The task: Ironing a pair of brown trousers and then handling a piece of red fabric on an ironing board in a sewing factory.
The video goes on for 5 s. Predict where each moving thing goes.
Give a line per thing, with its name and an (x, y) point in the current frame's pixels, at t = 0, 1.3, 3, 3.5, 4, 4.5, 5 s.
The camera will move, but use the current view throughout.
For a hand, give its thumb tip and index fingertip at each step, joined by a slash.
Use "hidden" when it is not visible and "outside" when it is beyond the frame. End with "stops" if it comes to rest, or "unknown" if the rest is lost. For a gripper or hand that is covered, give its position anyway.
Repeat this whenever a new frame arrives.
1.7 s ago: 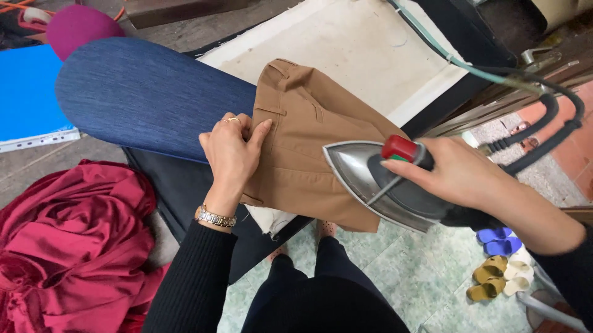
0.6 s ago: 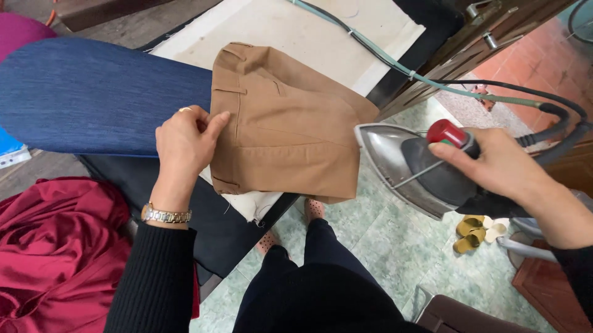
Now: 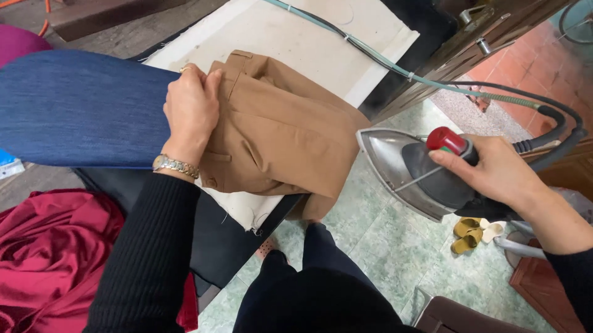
brown shorts: (278, 134) (259, 137) (258, 86) (259, 88) (281, 78) (386, 144) outside
steam iron: (431, 174) (360, 144) hidden outside outside stops
left hand: (217, 71)/(204, 90) (214, 102)/(196, 118) (205, 100)/(206, 127) (203, 94)/(207, 121) (253, 53)/(247, 80) (463, 156)/(437, 176) outside
right hand: (434, 154)/(462, 170) (341, 141)/(373, 131) unknown

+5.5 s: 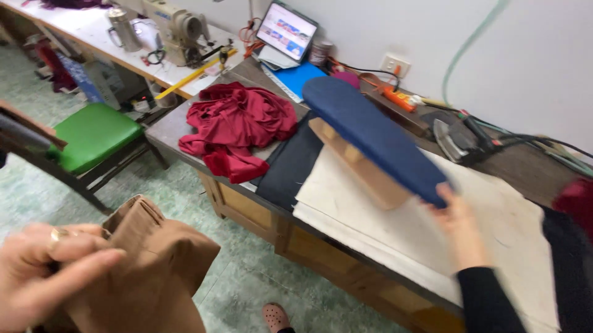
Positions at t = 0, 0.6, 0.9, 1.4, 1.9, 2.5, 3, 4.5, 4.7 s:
brown shorts: (153, 273) (107, 198) (52, 214) outside outside outside outside outside outside
blue padded sleeve board: (378, 139) (346, 107) stops
left hand: (121, 258)/(83, 283) (46, 162)/outside outside outside outside outside outside outside outside
right hand: (438, 186)/(436, 184) (303, 126)/(298, 107) (164, 155)/(147, 143) outside outside outside outside (56, 94)/(62, 89) (106, 110)/(117, 115)

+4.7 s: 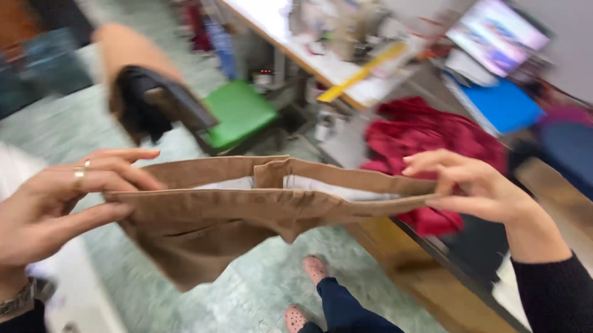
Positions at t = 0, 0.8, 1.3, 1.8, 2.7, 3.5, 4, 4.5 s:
brown shorts: (259, 213) outside outside outside outside outside outside outside
blue padded sleeve board: (570, 153) outside outside outside stops
left hand: (129, 210)/(140, 215) outside outside outside (587, 314)/(573, 313) (554, 235)/(539, 236) (568, 233)/(550, 238) outside
right hand: (432, 200)/(446, 209) outside outside outside outside outside outside outside

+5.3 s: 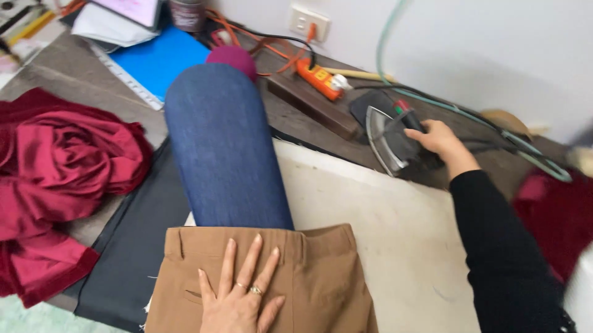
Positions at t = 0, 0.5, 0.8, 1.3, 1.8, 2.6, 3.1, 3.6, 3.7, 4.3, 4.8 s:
brown shorts: (278, 287) (261, 298) (260, 319) (244, 326) (220, 331) (229, 324) (264, 248) (233, 242) (228, 242) (264, 318) outside
steam iron: (400, 141) (400, 146) (421, 181) outside outside (353, 325) (401, 161) (385, 135) (391, 136) stops
left hand: (284, 301)/(276, 250) (291, 307)/(273, 250) (286, 305)/(272, 253) (243, 284)/(267, 250) (234, 322)/(269, 251) (230, 321)/(260, 235) (257, 262)/(263, 236) unknown
right hand: (406, 131)/(416, 130) (396, 130)/(406, 137) (425, 143)/(428, 162) (379, 327)/(381, 325) outside (347, 298)/(370, 328) (391, 129)/(410, 154) (370, 120)/(392, 116) (346, 149)/(349, 138) (386, 310)/(396, 315) outside

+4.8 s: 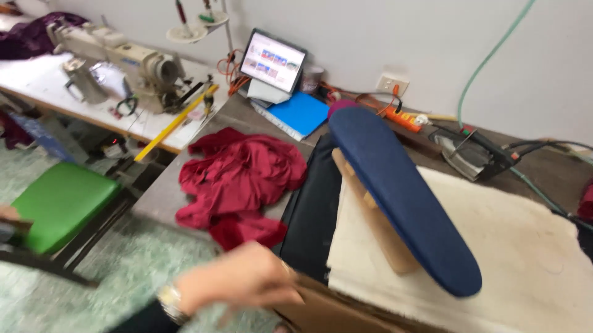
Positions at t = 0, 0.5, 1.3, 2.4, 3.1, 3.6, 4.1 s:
brown shorts: (338, 314) outside outside outside outside outside outside
left hand: (301, 300)/(276, 296) (27, 312)/outside outside outside outside outside outside
right hand: outside (386, 287)/(383, 282) (177, 197)/(184, 179) outside outside outside outside

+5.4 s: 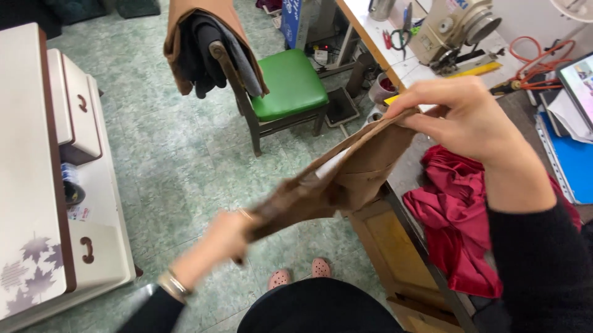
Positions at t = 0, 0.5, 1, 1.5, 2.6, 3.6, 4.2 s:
brown shorts: (338, 180) (288, 189) (290, 172) (305, 171) (342, 183) (266, 190) (269, 184)
left hand: (239, 247)/(266, 228) (199, 157)/(197, 167) (152, 150)/(160, 152) (248, 159)/(277, 115) (292, 166)/(304, 155) (236, 174)/(226, 179) (206, 201)/(193, 223)
right hand: (398, 118)/(388, 117) (393, 182)/(404, 182) (391, 144)/(397, 138) (369, 120)/(369, 109) (410, 126)/(412, 114) (348, 168)/(348, 162) (335, 152)/(328, 156)

